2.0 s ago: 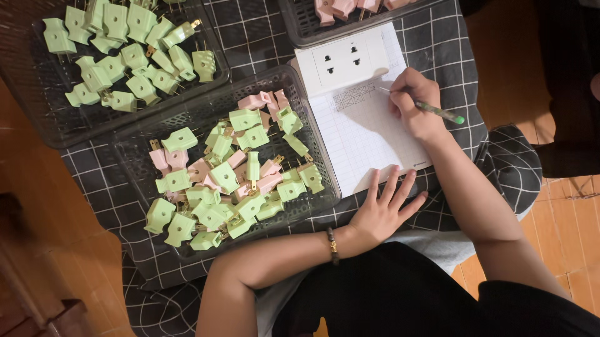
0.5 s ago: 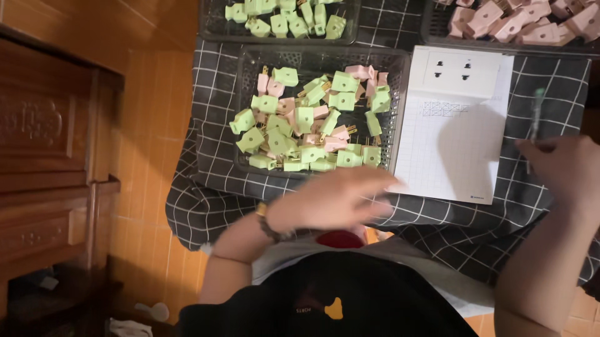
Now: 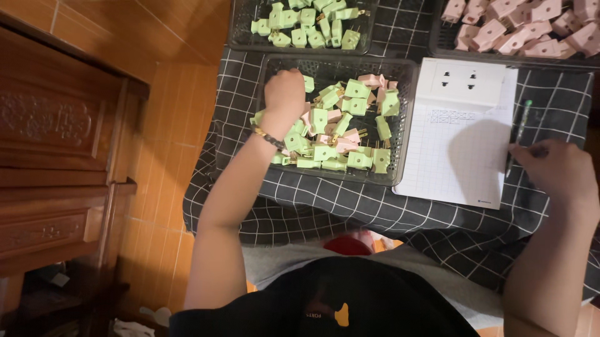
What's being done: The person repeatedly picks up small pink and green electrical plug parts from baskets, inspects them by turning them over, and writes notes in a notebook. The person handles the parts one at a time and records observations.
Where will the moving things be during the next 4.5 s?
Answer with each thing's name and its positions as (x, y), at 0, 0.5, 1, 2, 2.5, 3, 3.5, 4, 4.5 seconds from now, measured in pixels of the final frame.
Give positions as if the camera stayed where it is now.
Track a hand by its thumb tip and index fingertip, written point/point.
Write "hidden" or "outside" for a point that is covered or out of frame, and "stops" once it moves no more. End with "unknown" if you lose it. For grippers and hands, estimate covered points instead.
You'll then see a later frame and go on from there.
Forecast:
green-capped pen: (518, 137) (516, 137) (534, 132) stops
pink electrical plug: (322, 92) (367, 91) (459, 87) (494, 113) (491, 120) (500, 101) (486, 102) (503, 85) (495, 107)
left hand: (295, 92)/(290, 89) (295, 83)/(294, 73) (443, 105)/(461, 68) (465, 111)/(483, 67) (464, 104)/(497, 67) (476, 112)/(484, 68) (489, 112)/(511, 66) (484, 95)/(511, 39) (495, 129)/(480, 82)
right hand: (510, 146)/(526, 161) (511, 148)/(521, 158) (471, 138)/(512, 50) (498, 141)/(543, 89) (499, 152)/(519, 113) (512, 130)/(535, 77) (498, 108)/(508, 59) (512, 100)/(533, 53) (523, 115)/(526, 109)

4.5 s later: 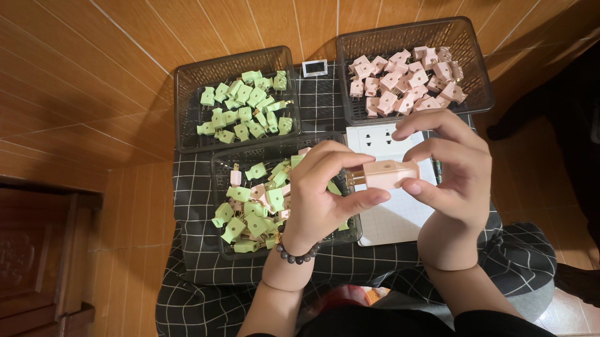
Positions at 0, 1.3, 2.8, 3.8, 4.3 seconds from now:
pink electrical plug: (387, 174) (378, 189) (360, 179) hidden hidden
left hand: (387, 197)/(369, 161) (388, 212)/(378, 175) (374, 199)/(373, 160) (384, 128)/(385, 129) (390, 134)/(391, 143)
right hand: (405, 179)/(409, 171) (378, 178)/(368, 158) (387, 165)/(385, 140) (381, 195)/(382, 178) (382, 188)/(390, 180)

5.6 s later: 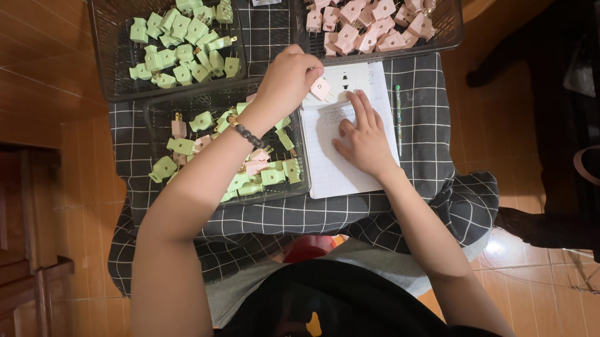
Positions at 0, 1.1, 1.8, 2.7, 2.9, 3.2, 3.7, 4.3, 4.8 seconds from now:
green-capped pen: (398, 119) (398, 119) (398, 119) (400, 121) (424, 96) (425, 109) (403, 117) (393, 118) (392, 120)
pink electrical plug: (321, 89) hidden (333, 67) (313, 45) stops
left hand: (319, 69)/(322, 75) (326, 78)/(324, 84) (329, 66)/(323, 47) (371, 225)/(390, 209) (361, 213)/(383, 202) (359, 216)/(381, 204) (357, 214)/(380, 202) (361, 212)/(378, 199) (362, 211)/(378, 198)
right hand: (336, 142)/(347, 136) (325, 137)/(340, 114) (323, 145)/(328, 98) (394, 128)/(405, 130) (426, 104)/(420, 107) (430, 104)/(430, 115) (386, 110)/(378, 106) (367, 99)/(373, 110) (366, 99)/(370, 109)

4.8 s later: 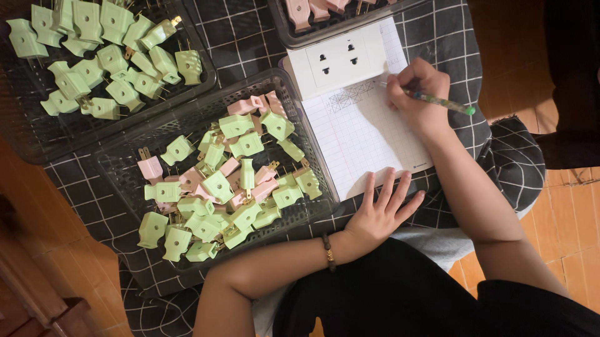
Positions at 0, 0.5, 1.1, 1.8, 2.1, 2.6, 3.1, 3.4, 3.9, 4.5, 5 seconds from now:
green-capped pen: (431, 99) (473, 90) (426, 82) (424, 82) (424, 82) (424, 82) hidden hidden hidden hidden hidden
pink electrical plug: (150, 168) (150, 168) (150, 168) (170, 185) (185, 198) (230, 237) (440, 295) (424, 259) (397, 259) (394, 281) (397, 284)
left hand: (405, 207)/(423, 192) (399, 211)/(426, 196) (404, 224)/(427, 207) (146, 167)/(151, 172) (150, 163)/(158, 153) (240, 230)/(204, 224) (397, 300)/(441, 331) (401, 289)/(427, 262) (364, 290)/(351, 270) outside/(339, 265) (374, 252)/(378, 274)
right hand: (389, 76)/(400, 90) (420, 68)/(418, 85) (425, 90)/(435, 95) (425, 93)/(434, 97) (426, 94)/(434, 99) (428, 134)/(442, 123) (389, 274)/(385, 244) (407, 278)/(416, 225) (419, 239)/(430, 207) (419, 288)/(420, 204) (409, 304)/(426, 288)

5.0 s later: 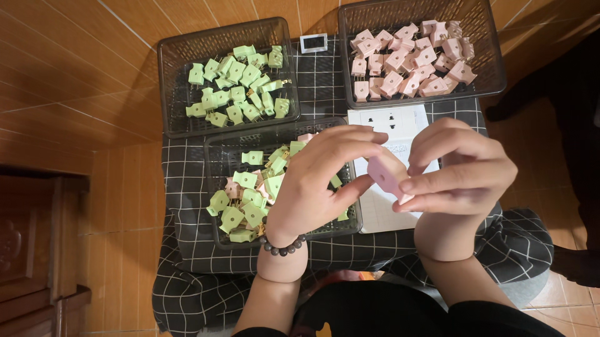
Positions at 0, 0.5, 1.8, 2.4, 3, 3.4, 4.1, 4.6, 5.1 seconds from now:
pink electrical plug: (389, 175) (386, 179) (386, 170) (386, 162) (385, 172) (382, 170) (376, 165) (382, 179) (376, 156)
left hand: (380, 172)/(379, 150) (376, 195)/(370, 161) (382, 192)/(373, 149) (370, 172)/(367, 140) (377, 193)/(365, 157) (381, 188)/(375, 149) (382, 184)/(360, 139) (380, 195)/(363, 152) (370, 171)/(365, 141)
right hand: (395, 209)/(404, 186) (402, 182)/(402, 153) (399, 194)/(403, 149) (394, 185)/(409, 148) (396, 194)/(398, 148) (392, 177)/(388, 139) (403, 176)/(399, 143) (387, 171)/(367, 146) (383, 174)/(396, 121)

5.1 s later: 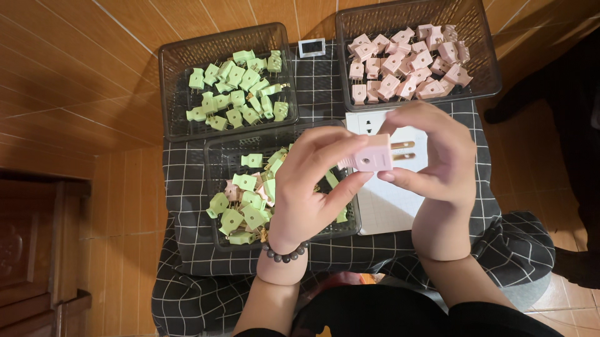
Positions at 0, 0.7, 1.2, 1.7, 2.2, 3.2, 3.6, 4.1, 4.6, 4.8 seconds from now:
pink electrical plug: (371, 154) (366, 135) (372, 128) (378, 123) (384, 117) hidden hidden (413, 109) (410, 111) hidden
left hand: (366, 169)/(359, 139) (364, 151)/(361, 126) (360, 110)/(366, 117) (377, 116)/(369, 125) (369, 113)/(390, 114) (394, 124)/(399, 129) (397, 121)/(413, 110) (425, 103)/(433, 105) (416, 105)/(424, 112) (412, 107)/(420, 113)
right hand: (379, 173)/(391, 120) (388, 156)/(391, 133) (381, 169)/(385, 138) (363, 170)/(378, 134) (365, 178)/(377, 137) (375, 181)/(380, 153) (378, 176)/(384, 154) (384, 158)/(398, 143) (381, 161)/(394, 136) (382, 163)/(389, 136)

